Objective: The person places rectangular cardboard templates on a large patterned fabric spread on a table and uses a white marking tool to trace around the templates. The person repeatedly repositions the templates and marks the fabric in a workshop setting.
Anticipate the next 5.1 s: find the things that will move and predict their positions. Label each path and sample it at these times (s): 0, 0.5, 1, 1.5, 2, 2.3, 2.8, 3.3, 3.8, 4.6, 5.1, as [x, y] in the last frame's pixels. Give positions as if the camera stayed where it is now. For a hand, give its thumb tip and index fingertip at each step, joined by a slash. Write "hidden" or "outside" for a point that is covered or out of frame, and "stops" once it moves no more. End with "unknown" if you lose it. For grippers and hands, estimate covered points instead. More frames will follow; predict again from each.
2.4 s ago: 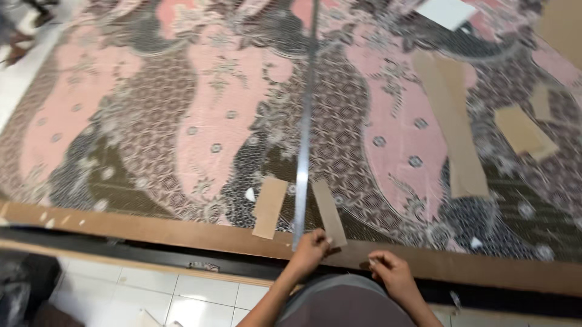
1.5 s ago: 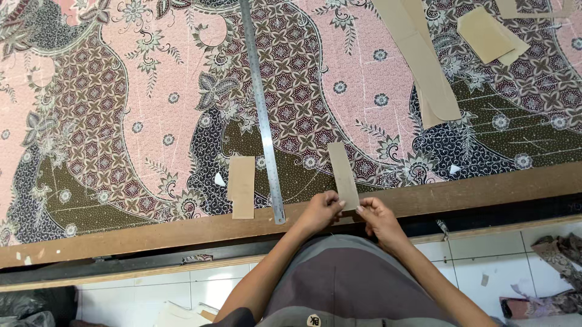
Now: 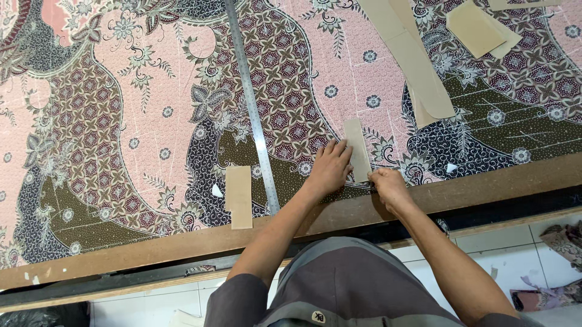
narrow rectangular cardboard template: [357, 150] [361, 157] [358, 156] [350, 152] stops
left hand: [350, 168]/[350, 146] [357, 174]/[353, 154] [354, 176]/[352, 154] [343, 165]/[342, 149] [341, 164]/[336, 144] [335, 162]/[327, 138] [340, 164]/[334, 142] [344, 165]/[339, 146] stops
right hand: [369, 174]/[368, 181] [370, 184]/[375, 178] [364, 189]/[365, 172] [361, 183]/[362, 174] [356, 179]/[359, 174] [358, 178]/[360, 171] [358, 177]/[360, 171] [358, 177]/[359, 169] [365, 171]/[365, 170] stops

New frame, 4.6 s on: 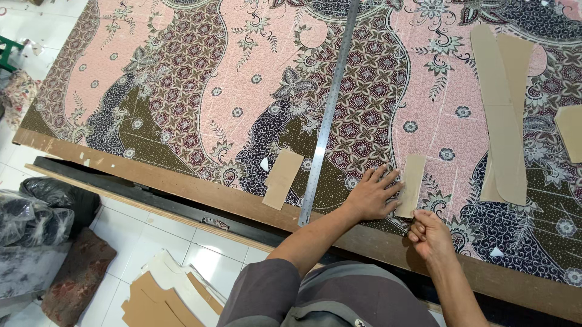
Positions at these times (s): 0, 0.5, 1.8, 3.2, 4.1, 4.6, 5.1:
narrow rectangular cardboard template: [411, 185] [413, 186] [492, 219] [395, 217] [385, 213] stops
left hand: [398, 203]/[401, 182] [401, 202]/[404, 182] [396, 196]/[404, 178] [393, 224]/[393, 226] [382, 219]/[381, 218] stops
right hand: [416, 210]/[419, 213] [417, 211]/[421, 213] [489, 253]/[494, 258] [425, 260]/[418, 261] [414, 266]/[408, 262] [415, 269]/[412, 260] [422, 266]/[420, 264]

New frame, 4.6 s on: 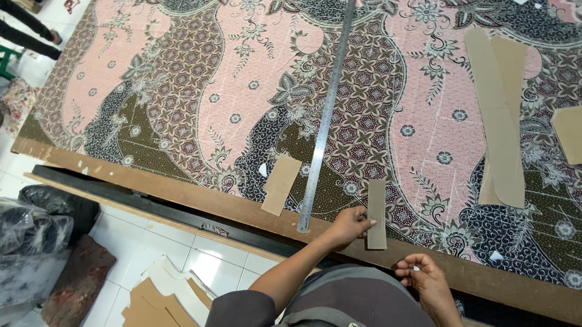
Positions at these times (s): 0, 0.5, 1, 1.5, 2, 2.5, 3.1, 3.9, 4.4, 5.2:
narrow rectangular cardboard template: [376, 214] [376, 214] [377, 214] [383, 215] [379, 207] [376, 207] [409, 161] [420, 136] [419, 136] [407, 140]
white tailor's chalk: [416, 269] [412, 264] [407, 260] [403, 255] [395, 247] [386, 238] [415, 186] hidden hidden [426, 192]
left hand: [375, 222]/[373, 222] [375, 223]/[372, 223] [375, 221]/[371, 226] [378, 224]/[374, 226] [375, 216]/[372, 220] [373, 216]/[365, 221] [378, 193]/[378, 188] [407, 149]/[412, 132] [411, 154]/[413, 132] [400, 161]/[405, 139]
right hand: [411, 270]/[407, 261] [417, 267]/[415, 265] [404, 256]/[396, 255] [405, 256]/[401, 245] [390, 243]/[389, 237] [385, 238]/[385, 235] [414, 186]/[415, 186] [423, 159]/[427, 157] [421, 158]/[425, 156] [425, 190]/[417, 181]

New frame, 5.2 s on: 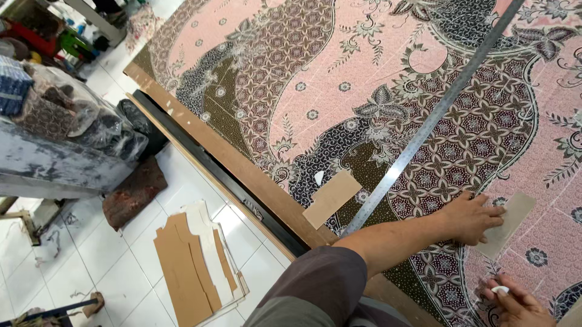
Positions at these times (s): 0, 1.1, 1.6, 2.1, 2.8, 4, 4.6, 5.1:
white tailor's chalk: [500, 290] [473, 299] [486, 301] [505, 296] [512, 297] [485, 275] [487, 273] [533, 201]
left hand: [483, 244]/[503, 222] [491, 243]/[511, 218] [488, 241]/[510, 216] [487, 241]/[510, 216] [485, 241]/[509, 217] [489, 239]/[508, 222] [490, 244]/[510, 217] [483, 243]/[513, 214]
right hand: [500, 289]/[495, 271] [477, 304]/[475, 295] [489, 302]/[488, 298] [508, 300]/[508, 299] [518, 302]/[516, 298] [487, 281]/[493, 269] [487, 273]/[492, 273] [539, 208]/[541, 202]

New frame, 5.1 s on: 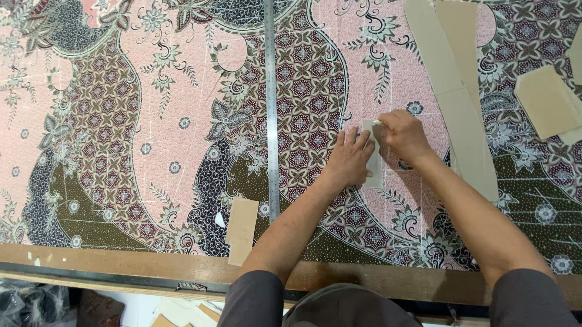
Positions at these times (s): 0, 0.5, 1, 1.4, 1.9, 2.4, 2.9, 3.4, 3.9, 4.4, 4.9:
white tailor's chalk: [376, 123] [365, 124] [376, 124] [385, 124] [385, 122] [385, 152] [385, 186] [397, 183] [410, 181] [376, 134] [370, 123]
left hand: [369, 177]/[372, 140] [370, 177]/[374, 143] [369, 179]/[374, 142] [368, 178]/[375, 138] [369, 179]/[375, 139] [369, 177]/[377, 138] [370, 180]/[376, 138] [371, 180]/[377, 137] [373, 182]/[378, 138] [372, 176]/[377, 164] [373, 177]/[377, 161]
right hand: [383, 126]/[381, 120] [368, 126]/[370, 123] [399, 121]/[395, 121] [387, 125]/[387, 122] [387, 123]/[387, 122] [386, 167]/[390, 170] [392, 191]/[387, 187] [377, 195]/[370, 193] [417, 182]/[412, 179] [383, 133]/[381, 129] [377, 121]/[376, 123]

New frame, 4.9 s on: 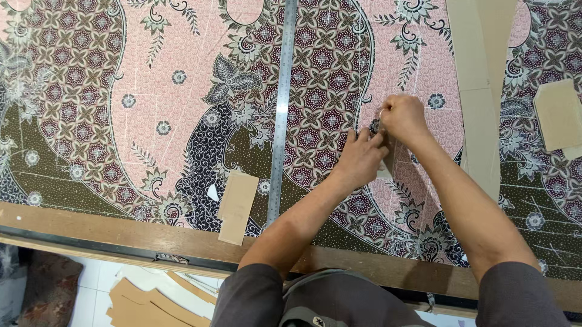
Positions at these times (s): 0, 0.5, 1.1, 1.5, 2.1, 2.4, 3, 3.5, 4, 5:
narrow rectangular cardboard template: [387, 150] [388, 144] [383, 146] [387, 141] [389, 136] [386, 137] [386, 131] [387, 132] [384, 129] [375, 138]
white tailor's chalk: [379, 111] [384, 124] [381, 126] [378, 128] [374, 162] [381, 180] [381, 168] [421, 171] [436, 245] [431, 236]
left hand: [377, 168]/[383, 152] [376, 166]/[381, 152] [368, 123]/[391, 110] [366, 124]/[384, 118] [382, 137]/[383, 118] [380, 137]/[382, 116] [378, 152]/[382, 110] [378, 155]/[383, 112] [387, 155]/[367, 137] [374, 150]/[365, 131]
right hand: [386, 110]/[385, 111] [388, 123]/[387, 122] [387, 124]/[384, 124] [383, 128]/[383, 127] [377, 164]/[378, 163] [387, 182]/[384, 178] [391, 173]/[384, 168] [429, 175]/[425, 170] [431, 253]/[433, 250] [432, 238]/[434, 235]

